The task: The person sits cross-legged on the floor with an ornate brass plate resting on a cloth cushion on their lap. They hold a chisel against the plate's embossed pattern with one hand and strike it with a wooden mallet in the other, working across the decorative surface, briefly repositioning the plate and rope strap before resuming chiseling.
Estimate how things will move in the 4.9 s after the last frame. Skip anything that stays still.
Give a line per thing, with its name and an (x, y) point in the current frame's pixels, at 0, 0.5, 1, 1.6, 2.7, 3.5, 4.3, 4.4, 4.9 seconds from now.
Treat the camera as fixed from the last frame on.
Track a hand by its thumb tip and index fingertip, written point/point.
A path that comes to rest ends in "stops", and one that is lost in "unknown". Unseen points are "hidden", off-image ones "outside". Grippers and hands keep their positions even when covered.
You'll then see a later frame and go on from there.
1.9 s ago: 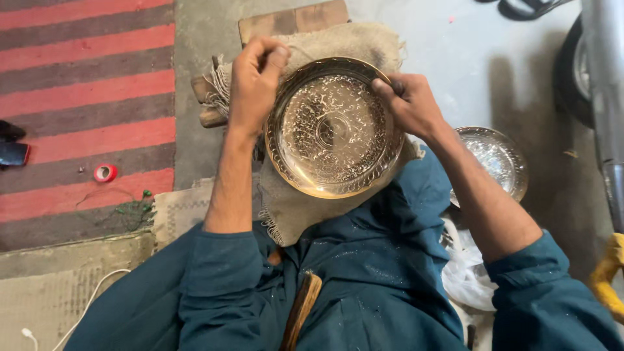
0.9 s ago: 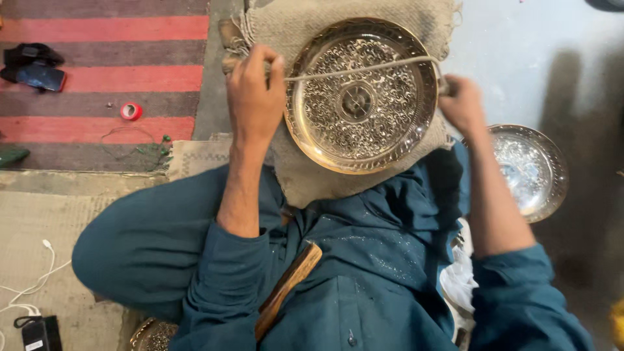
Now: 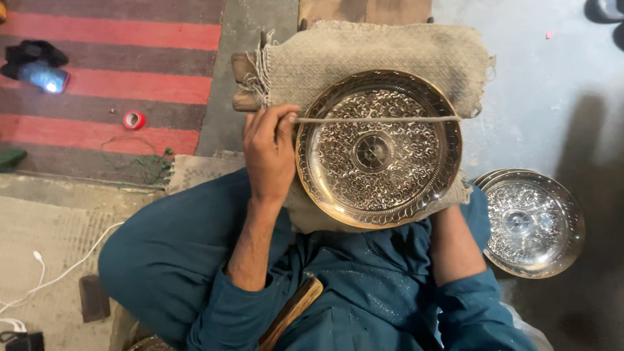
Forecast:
wooden mallet stick: (290, 315) (290, 315) (290, 315) (290, 315) (290, 315) (290, 315) (270, 312) (272, 307) (216, 238)
small metal chisel: hidden hidden hidden hidden (453, 198) (468, 187) (478, 194) (419, 205) (352, 173)
left hand: (294, 113)/(295, 108) (307, 116)/(310, 102) (305, 113)/(308, 101) (373, 62)/(364, 58) (307, 139)/(313, 85) (305, 135)/(305, 116) (263, 328)/(261, 293) (266, 327)/(258, 305) (244, 278)/(229, 249)
right hand: (398, 142)/(402, 132) (404, 142)/(405, 133) (413, 142)/(414, 133) (389, 228)/(385, 232) (439, 181)/(465, 165) (462, 158)/(472, 143) (482, 220)/(480, 209) (428, 218)/(425, 205) (347, 189)/(345, 172)

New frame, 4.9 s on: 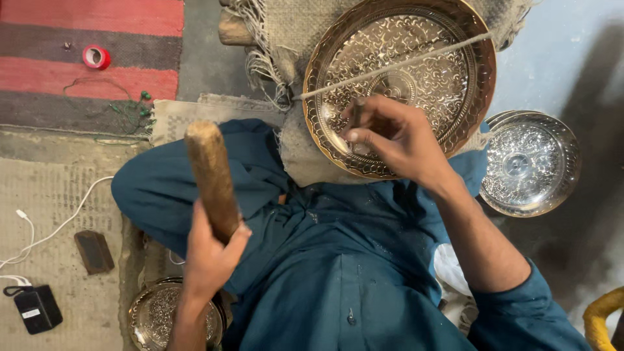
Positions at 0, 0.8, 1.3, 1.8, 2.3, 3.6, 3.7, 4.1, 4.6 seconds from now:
wooden mallet stick: (215, 190) (288, 103) (278, 112) (273, 106) (276, 132) (270, 116) (273, 131) (274, 129) (267, 124)
small metal chisel: (355, 117) (357, 116) (355, 117) (356, 115) (342, 117) (339, 116) (341, 120) (342, 121) (334, 112)
left hand: (246, 227)/(227, 199) (265, 146)/(280, 77) (262, 132)/(291, 69) (255, 127)/(277, 68) (267, 175)/(259, 117) (257, 144)/(257, 90) (249, 147)/(263, 96) (250, 149)/(263, 97) (262, 162)/(248, 107)
right hand: (349, 135)/(347, 116) (354, 134)/(353, 121) (356, 135)/(355, 114) (354, 133)/(354, 120) (349, 135)/(345, 117) (345, 132)/(340, 119) (345, 133)/(334, 121) (340, 135)/(330, 117) (341, 131)/(344, 115)

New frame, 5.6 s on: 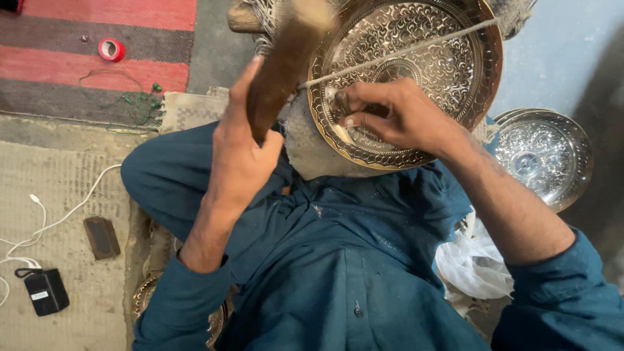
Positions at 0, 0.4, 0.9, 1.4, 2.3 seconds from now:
wooden mallet stick: (278, 78) (285, 86) (259, 79) (242, 78) (305, 84)
left hand: (272, 122)/(253, 62) (271, 125)/(259, 60) (270, 121)/(245, 62) (258, 126)/(234, 73) (273, 121)/(280, 51)

